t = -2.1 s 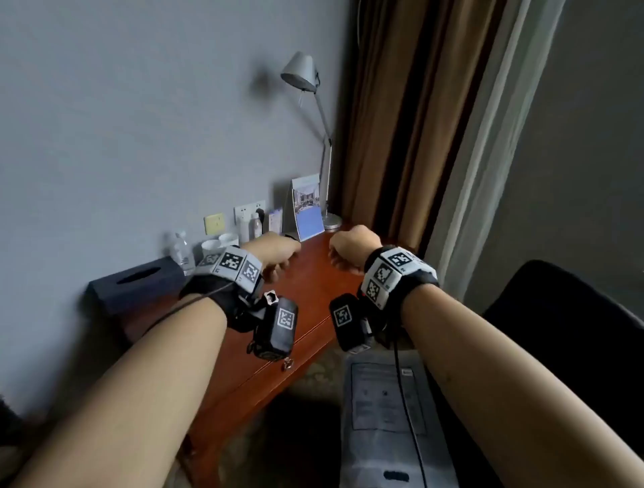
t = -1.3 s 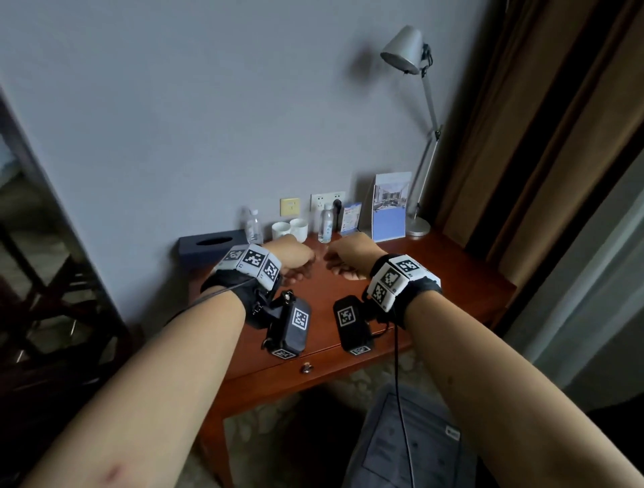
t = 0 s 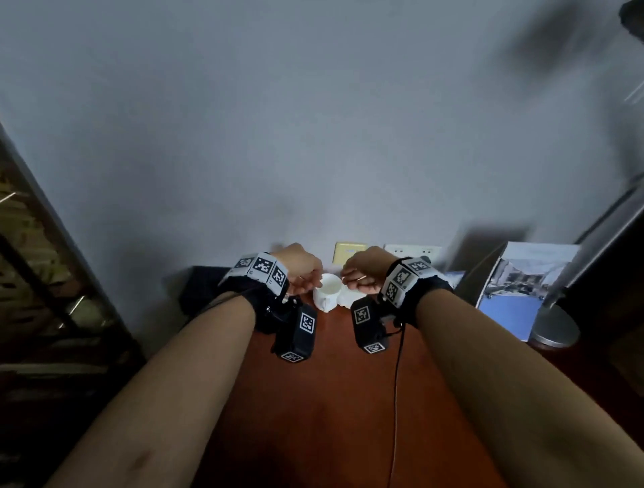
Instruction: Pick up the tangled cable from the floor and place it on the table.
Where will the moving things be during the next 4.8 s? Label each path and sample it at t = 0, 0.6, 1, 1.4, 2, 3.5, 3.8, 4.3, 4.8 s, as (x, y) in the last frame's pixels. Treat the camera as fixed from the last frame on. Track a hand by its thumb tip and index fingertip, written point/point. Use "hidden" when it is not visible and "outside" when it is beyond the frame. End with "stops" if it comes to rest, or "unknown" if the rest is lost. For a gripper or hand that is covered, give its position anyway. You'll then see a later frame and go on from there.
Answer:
left hand: (317, 273)/(317, 283) (321, 283)/(324, 286) (283, 316)/(287, 319) (256, 337)/(261, 343) (208, 385)/(214, 388) outside outside outside outside
right hand: (347, 271)/(347, 270) (339, 280)/(335, 284) (298, 312)/(296, 315) (258, 339)/(256, 345) (220, 371)/(212, 379) outside outside outside outside

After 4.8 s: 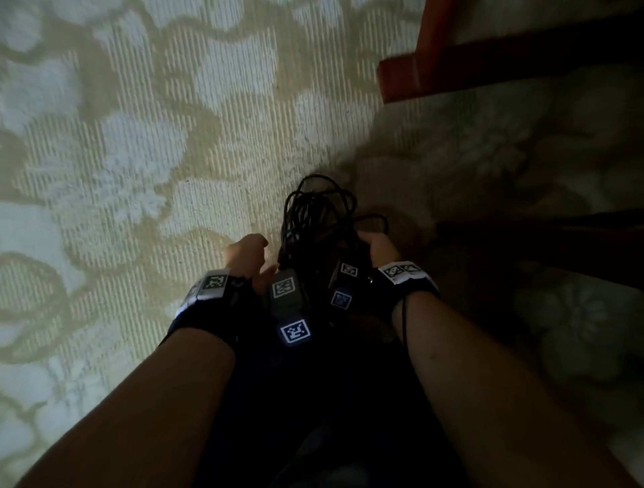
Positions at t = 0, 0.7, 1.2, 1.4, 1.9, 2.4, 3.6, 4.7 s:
long black cable: (318, 219) (313, 209) (343, 189) (417, 188) hidden outside (373, 177) (364, 155)
left hand: (262, 242)/(268, 242) (281, 229)/(290, 237) (361, 246)/(325, 246) (422, 220)/(416, 241) unknown
right hand: (349, 227)/(354, 242) (334, 232)/(319, 228) (380, 251)/(375, 266) (495, 229)/(491, 273) unknown

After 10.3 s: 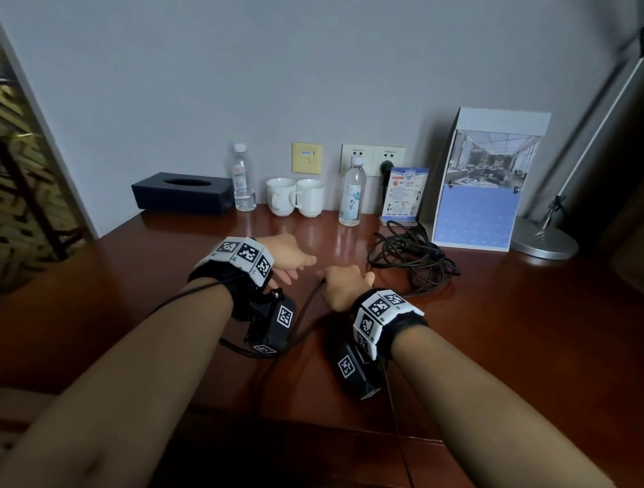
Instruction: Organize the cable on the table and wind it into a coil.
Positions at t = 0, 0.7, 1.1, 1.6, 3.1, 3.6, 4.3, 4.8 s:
long black cable: (411, 260) (416, 261) (397, 246) (410, 232) (471, 253) (450, 246) (444, 268) (448, 267)
left hand: (319, 260)/(303, 271) (326, 286)/(312, 299) (373, 189)/(365, 190) (408, 197)/(397, 200) (413, 275)/(408, 269) (365, 241)/(351, 228) (359, 247)/(360, 253) (353, 251)/(360, 255)
right hand: (323, 282)/(318, 283) (364, 269)/(370, 267) (359, 277)/(349, 265) (381, 252)/(380, 254) (433, 240)/(438, 253) (411, 240)/(423, 260) (368, 262)/(365, 264) (377, 267)/(377, 263)

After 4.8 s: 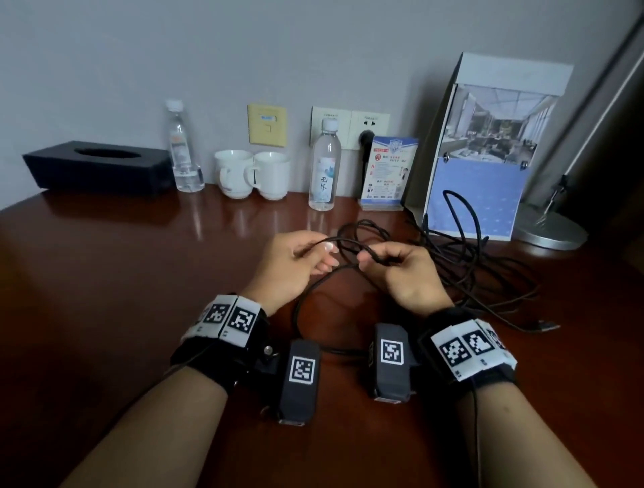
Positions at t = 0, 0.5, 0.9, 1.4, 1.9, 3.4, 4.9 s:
long black cable: (453, 264) (486, 268) (498, 268) (495, 272) (489, 270) (483, 282) (480, 280)
left hand: (324, 243)/(333, 247) (274, 200)/(275, 190) (274, 195)/(282, 190) (275, 212)/(254, 184) (320, 216)/(333, 241) (361, 266)/(360, 258) (354, 267)/(352, 275)
right hand: (357, 263)/(356, 259) (412, 264)/(407, 260) (409, 250)/(409, 214) (368, 245)/(364, 254) (346, 265)/(344, 266) (351, 264)/(351, 267) (344, 270)/(341, 274)

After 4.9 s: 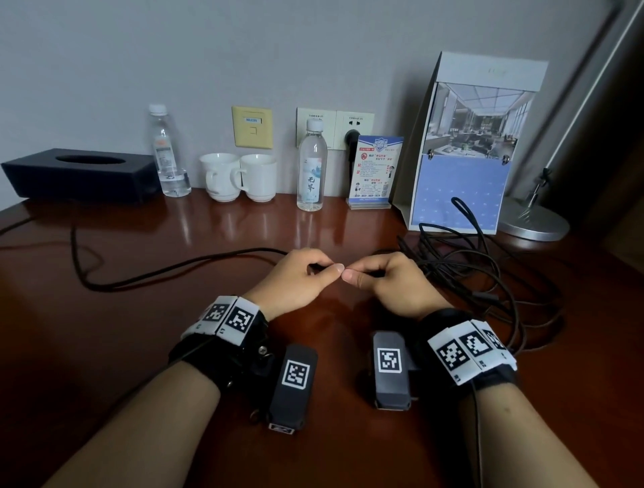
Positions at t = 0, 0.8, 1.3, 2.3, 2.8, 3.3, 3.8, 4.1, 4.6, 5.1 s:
long black cable: (465, 274) (478, 269) (471, 273) (460, 264) (460, 260) (460, 260) (458, 261) (455, 262) (470, 263) (456, 268)
left hand: (343, 266)/(342, 274) (256, 229)/(256, 233) (335, 263)/(335, 221) (289, 219)/(294, 231) (290, 225)/(301, 239) (239, 227)/(246, 225) (353, 264)/(358, 278) (334, 250)/(336, 266) (259, 229)/(268, 221) (358, 251)/(362, 260)
right hand: (332, 269)/(329, 273) (403, 252)/(404, 258) (355, 254)/(366, 271) (371, 249)/(379, 259) (358, 243)/(352, 239) (367, 242)/(390, 273) (345, 265)/(350, 273) (355, 246)/(373, 280) (385, 246)/(390, 266) (351, 257)/(354, 276)

